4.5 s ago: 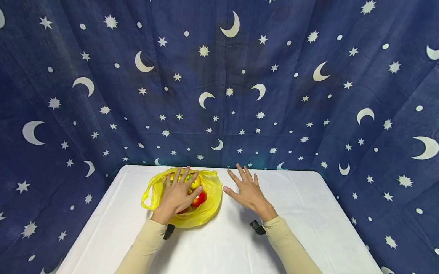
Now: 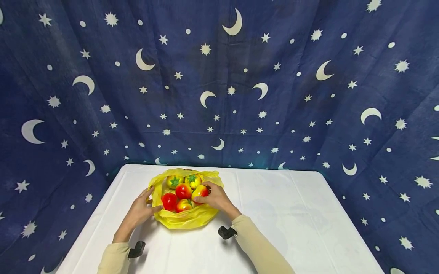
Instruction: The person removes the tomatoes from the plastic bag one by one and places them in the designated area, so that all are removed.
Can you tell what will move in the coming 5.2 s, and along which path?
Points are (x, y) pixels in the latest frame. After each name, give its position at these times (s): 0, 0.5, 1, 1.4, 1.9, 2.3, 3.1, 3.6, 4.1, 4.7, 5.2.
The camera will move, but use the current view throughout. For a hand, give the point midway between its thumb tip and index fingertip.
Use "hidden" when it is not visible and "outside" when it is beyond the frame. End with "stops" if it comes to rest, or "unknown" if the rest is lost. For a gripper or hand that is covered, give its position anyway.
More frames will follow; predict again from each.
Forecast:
red-yellow tomato: (200, 193) (203, 190) (210, 186) (219, 185) (229, 184) (238, 179) (242, 173) (242, 173) (238, 175) stops
right hand: (199, 193) (201, 189) (209, 184) (218, 184) (229, 183) (238, 179) (244, 173) (244, 173) (240, 174) stops

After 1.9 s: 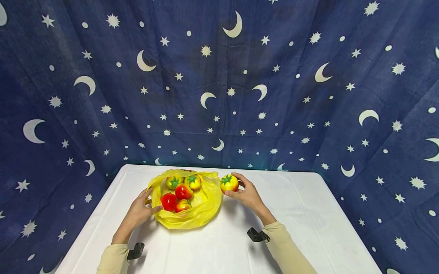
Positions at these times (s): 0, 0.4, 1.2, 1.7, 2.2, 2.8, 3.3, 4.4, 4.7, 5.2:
red-yellow tomato: (229, 184) (238, 180) (241, 174) (241, 173) (237, 175) (235, 175) stops
right hand: (229, 184) (238, 179) (244, 174) (243, 173) (240, 175) (238, 175) (238, 175) (238, 171) (235, 172) (228, 176)

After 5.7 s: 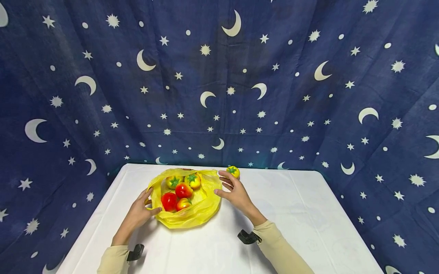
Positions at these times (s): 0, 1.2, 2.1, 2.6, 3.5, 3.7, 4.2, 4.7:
red-yellow tomato: (183, 204) (183, 204) (183, 204) (183, 206) (185, 207) (185, 206) (188, 202) (190, 199)
right hand: (218, 182) (193, 196) (188, 201) (187, 205) (186, 208) (186, 206) (189, 201) (191, 198)

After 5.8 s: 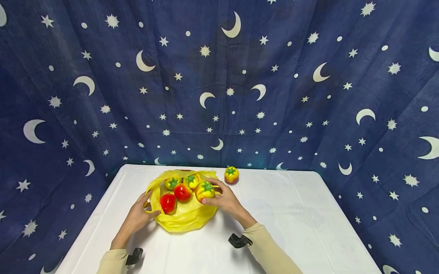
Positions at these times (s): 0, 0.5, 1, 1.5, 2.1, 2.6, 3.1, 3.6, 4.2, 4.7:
red-yellow tomato: (205, 193) (217, 191) (229, 186) (238, 182) (245, 176) stops
right hand: (205, 190) (216, 190) (229, 185) (238, 181) (246, 175) (249, 173) stops

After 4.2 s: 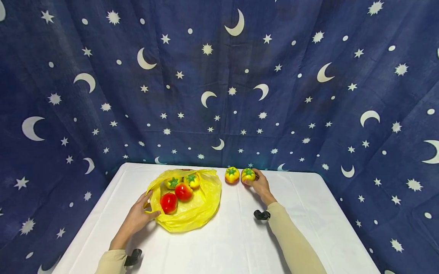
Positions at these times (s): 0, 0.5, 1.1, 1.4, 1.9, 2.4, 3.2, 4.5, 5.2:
right hand: (251, 176) (252, 174) (251, 170) (248, 172) (237, 178) (226, 183) (209, 190) (195, 181) (195, 179)

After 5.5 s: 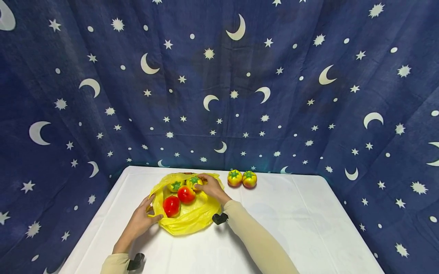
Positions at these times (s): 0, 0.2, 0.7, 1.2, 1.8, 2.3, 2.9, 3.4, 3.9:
red-yellow tomato: (195, 183) (194, 184) (195, 184) (195, 185) (197, 187) (199, 186) (197, 186) (197, 189) (204, 193)
right hand: (196, 182) (195, 183) (196, 184) (196, 186) (197, 188) (198, 186) (196, 186) (195, 188) (203, 192)

